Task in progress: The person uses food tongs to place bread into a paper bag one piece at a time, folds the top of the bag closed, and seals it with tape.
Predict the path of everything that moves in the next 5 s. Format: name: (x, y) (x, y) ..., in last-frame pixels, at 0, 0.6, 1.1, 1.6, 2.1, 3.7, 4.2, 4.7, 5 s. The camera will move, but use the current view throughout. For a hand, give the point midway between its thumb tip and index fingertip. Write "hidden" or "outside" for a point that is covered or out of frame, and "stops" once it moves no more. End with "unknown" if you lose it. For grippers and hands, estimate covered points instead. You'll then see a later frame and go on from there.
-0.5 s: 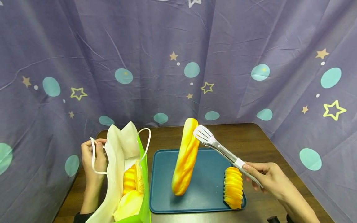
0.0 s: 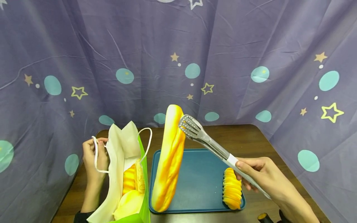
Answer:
long baguette: (169, 159) (141, 148) (129, 148) (124, 165) (127, 164) (130, 160) stops
ridged spiral bread roll: (232, 188) (232, 188) (232, 188) (232, 188) (232, 188) (232, 188) (229, 180) (225, 177) (223, 176)
metal food tongs: (221, 152) (190, 140) (181, 139) (172, 154) (176, 151) (269, 191) (262, 195) (250, 192) (247, 191)
right hand: (239, 166) (208, 153) (200, 153) (192, 165) (197, 164) (297, 208) (289, 210) (273, 204) (274, 205)

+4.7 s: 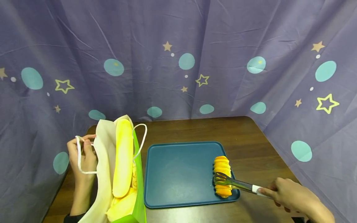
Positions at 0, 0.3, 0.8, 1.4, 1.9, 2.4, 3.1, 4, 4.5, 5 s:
ridged spiral bread roll: (223, 177) (220, 175) (203, 162) (174, 151) (131, 167) (119, 170) (117, 167) (127, 183) stops
metal food tongs: (245, 186) (243, 185) (232, 177) (212, 170) (176, 183) (160, 186) (153, 185) (170, 167) (196, 162) (201, 170)
right hand: (269, 198) (269, 198) (263, 193) (239, 182) (207, 187) (188, 189) (181, 187) (200, 177) (220, 174) (217, 179)

